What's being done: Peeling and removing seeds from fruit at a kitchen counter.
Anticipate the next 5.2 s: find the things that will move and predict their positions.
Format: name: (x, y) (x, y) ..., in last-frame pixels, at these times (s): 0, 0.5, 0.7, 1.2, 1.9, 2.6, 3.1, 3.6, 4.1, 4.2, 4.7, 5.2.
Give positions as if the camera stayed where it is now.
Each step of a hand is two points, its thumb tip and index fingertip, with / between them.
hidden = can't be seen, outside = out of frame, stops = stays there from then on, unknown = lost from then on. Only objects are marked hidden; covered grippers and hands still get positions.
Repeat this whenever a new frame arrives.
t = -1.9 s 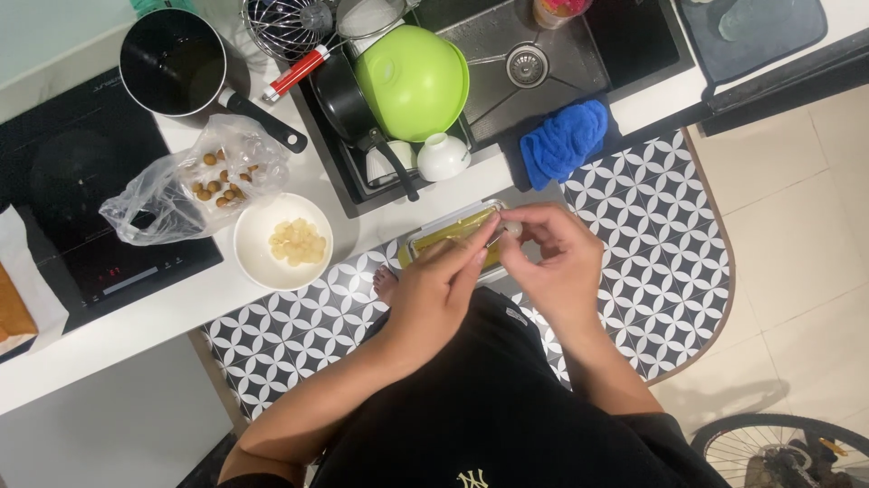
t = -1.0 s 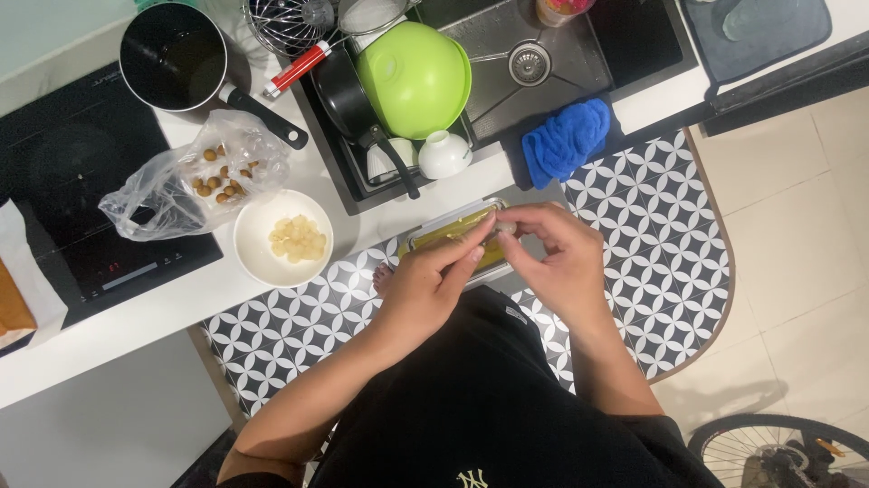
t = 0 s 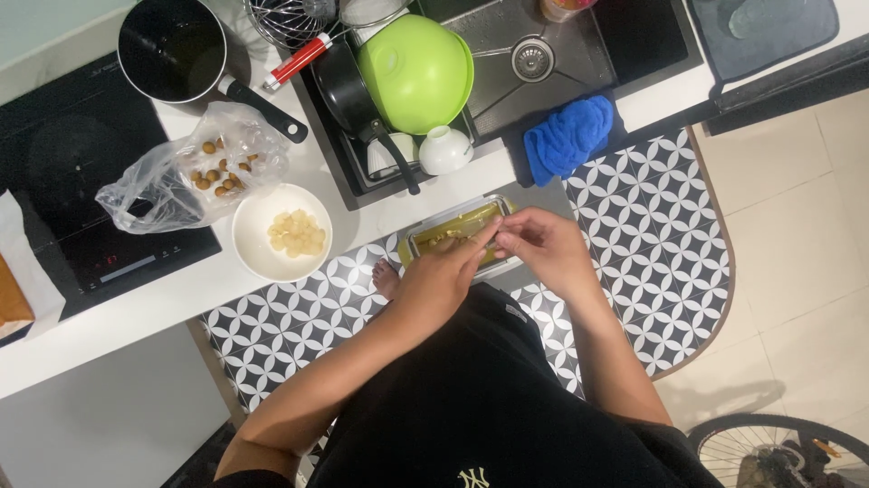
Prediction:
small paring knife: hidden hidden hidden (102, 273) (107, 319) (155, 314) (156, 327) (150, 323) (173, 229) (231, 226) (420, 235) (471, 240)
clear plastic bag of longans: (194, 171) (194, 171) (194, 171) (194, 171) (167, 166) (195, 179) (187, 184) (191, 181) (169, 194) stops
peeled longan: (500, 237) (481, 252) (393, 234) hidden hidden hidden hidden hidden hidden hidden hidden hidden
small round longan: hidden hidden hidden hidden hidden hidden hidden hidden (275, 210) (311, 213) (456, 222) (493, 226)
small round longan: hidden hidden hidden hidden hidden hidden hidden hidden hidden hidden (475, 223) (516, 232)
left hand: (483, 256)/(498, 214) (446, 256)/(446, 247) (335, 264)/(338, 247) (127, 272)/(110, 259) (146, 243)/(69, 197) (175, 239)/(124, 216) (184, 253)/(133, 229) (184, 249)/(121, 218) (171, 235)/(144, 191) (212, 233)/(222, 191) (414, 250)/(423, 205) (464, 252)/(477, 216)
right hand: (501, 237)/(498, 228) (490, 237)/(491, 235) (394, 236)/(393, 222) (197, 215)/(179, 205) (242, 155)/(174, 129) (224, 189)/(210, 183) (202, 181)/(191, 179) (231, 187)/(206, 190) (283, 204)/(275, 198) (321, 215)/(315, 203) (462, 235)/(458, 209) (488, 242)/(493, 218)

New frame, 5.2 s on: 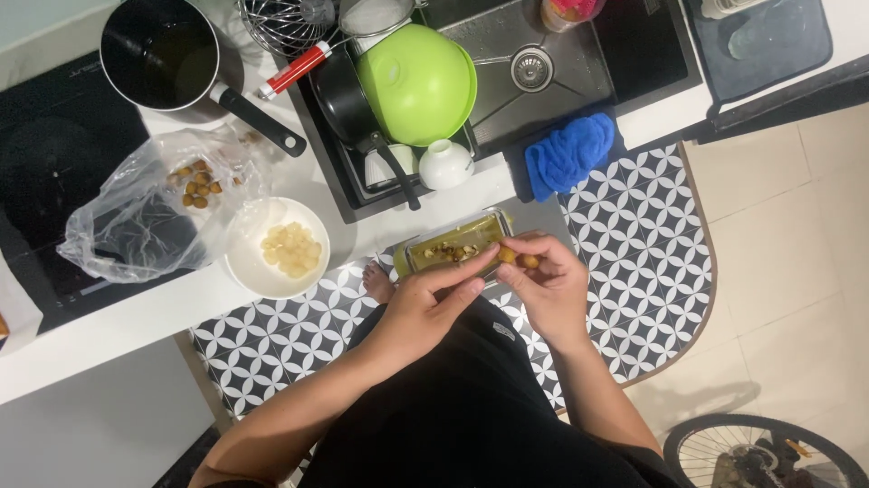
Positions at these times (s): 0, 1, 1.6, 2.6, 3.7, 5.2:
small paring knife: (489, 272) hidden (514, 286) hidden (505, 282) (514, 280)
small round longan: (506, 253) (524, 252) (522, 272) (503, 267) (519, 270) (524, 261)
small round longan: (530, 260) (542, 269) hidden hidden hidden (549, 258)
left hand: (481, 285)/(494, 248) (484, 256)/(492, 231) (506, 293)/(526, 257) (478, 286)/(494, 258) (493, 288)/(511, 259) (507, 288)/(524, 256)
right hand: (500, 270)/(507, 245) (526, 260)/(528, 240) (536, 273)/(521, 258) (509, 258)/(487, 254) (515, 282)/(513, 259) (530, 267)/(529, 251)

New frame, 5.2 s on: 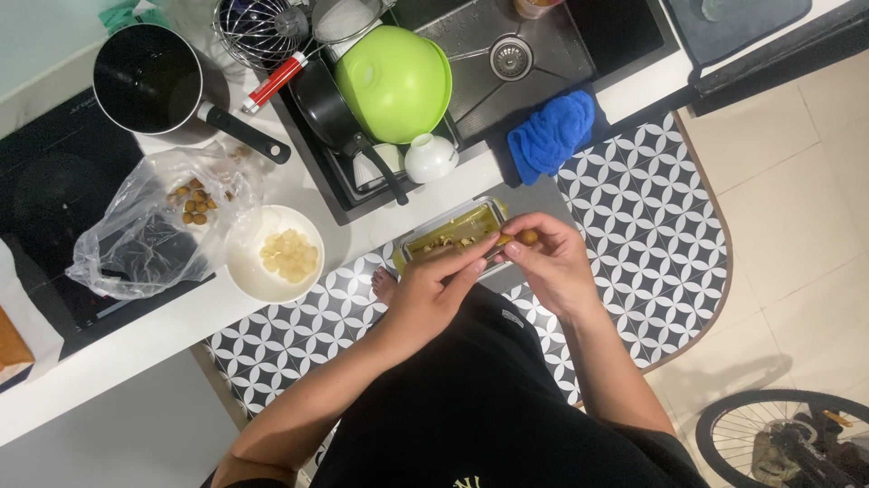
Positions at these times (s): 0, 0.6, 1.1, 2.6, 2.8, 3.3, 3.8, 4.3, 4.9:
small paring knife: (490, 258) (472, 259) (475, 261) (478, 264) (478, 263) (465, 251) (471, 257) hidden hidden
small round longan: (504, 241) (493, 247) (489, 247) (494, 254) (492, 253) (479, 241) (481, 238) (473, 239) (474, 244)
small round longan: (528, 236) (515, 240) (512, 242) (516, 243) (516, 242) (507, 239) (506, 241) hidden hidden
left hand: (484, 267)/(497, 233) (461, 258)/(472, 229) (470, 269)/(480, 236) (469, 276)/(488, 241) (468, 275)/(483, 242) (460, 259)/(467, 233) (467, 263)/(474, 236) (453, 249)/(457, 227) (459, 240)/(452, 249)
right hand: (510, 246)/(509, 231) (502, 254)/(496, 236) (499, 252)/(494, 238) (498, 261)/(495, 244) (499, 264)/(494, 244) (484, 251)/(482, 234) (482, 255)/(487, 235) (490, 245)/(482, 233) (487, 239)/(475, 245)

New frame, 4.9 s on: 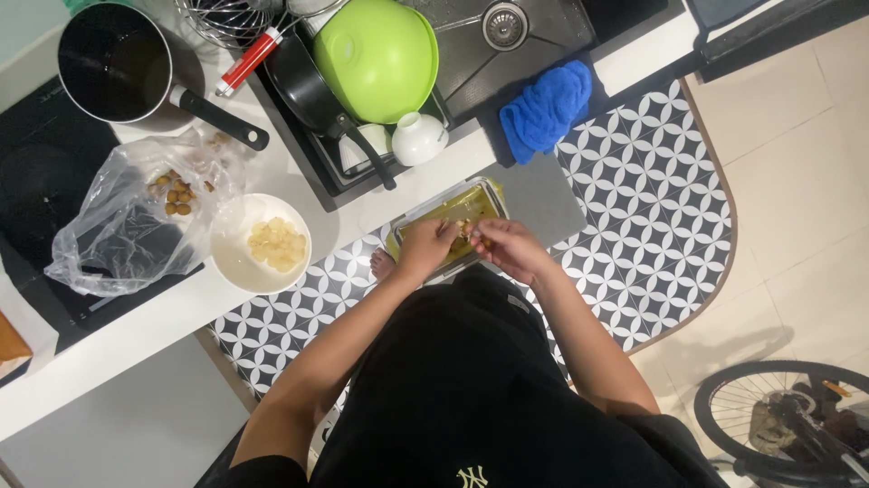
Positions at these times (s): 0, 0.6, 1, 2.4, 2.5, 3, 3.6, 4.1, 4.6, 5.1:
small paring knife: hidden hidden hidden (457, 260) (458, 262) (463, 245) (465, 252) (465, 245) (465, 251) (463, 239)
small round longan: (468, 230) (465, 226) (462, 224) (475, 238) (477, 241) (480, 230) (484, 233) (484, 222) stops
left hand: (453, 226)/(446, 235) (449, 228)/(442, 234) (445, 238)/(449, 218) (451, 275)/(461, 234) (452, 277)/(464, 234) (458, 260)/(469, 224) (460, 268)/(475, 221) (461, 261)/(472, 216) (463, 265)/(472, 220) (460, 255)/(468, 214)
right hand: (481, 225)/(470, 232) (471, 225)/(465, 232) (474, 210)/(464, 212) (479, 249)/(479, 229) (480, 248)/(479, 228) (485, 240)/(486, 221) (484, 244)/(485, 220) (488, 235)/(497, 213) (493, 238)/(488, 216) (480, 232)/(482, 212)

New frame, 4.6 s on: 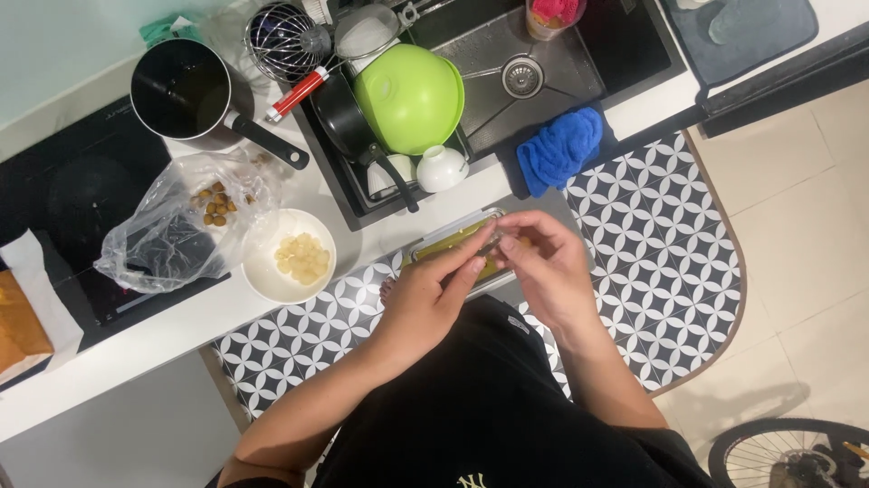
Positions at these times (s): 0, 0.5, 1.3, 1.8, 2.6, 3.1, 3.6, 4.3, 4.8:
small round longan: (524, 243) (522, 239) (535, 242) (529, 242) (536, 239) (539, 237) (532, 237) (534, 240) (542, 237)

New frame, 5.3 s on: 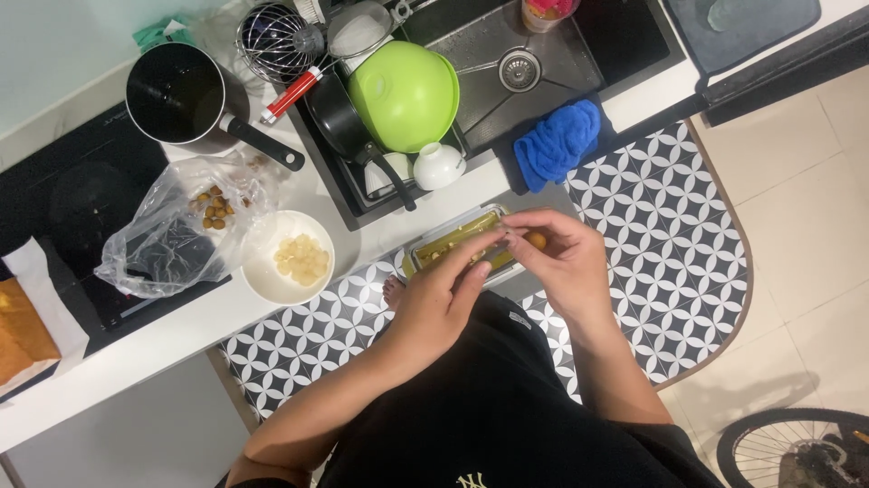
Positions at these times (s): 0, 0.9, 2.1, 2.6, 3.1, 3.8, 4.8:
small paring knife: (489, 253) hidden hidden (421, 254) (485, 266) (478, 241) hidden
small round longan: (509, 233) (488, 241) (330, 232) hidden hidden hidden hidden
small round longan: (536, 240) (513, 238) hidden (443, 233) (507, 244) (491, 230) (492, 245)
left hand: (488, 266)/(499, 229) (477, 259)/(484, 228) (441, 281)/(436, 281) (415, 268)/(418, 238) (480, 279)/(494, 237) (475, 252)/(485, 221) (468, 259)/(470, 239)
right hand: (510, 241)/(506, 220) (493, 240)/(489, 227) (327, 234)/(333, 228) (456, 235)/(444, 221) (506, 260)/(512, 234) (488, 241)/(495, 233) (500, 254)/(492, 234)

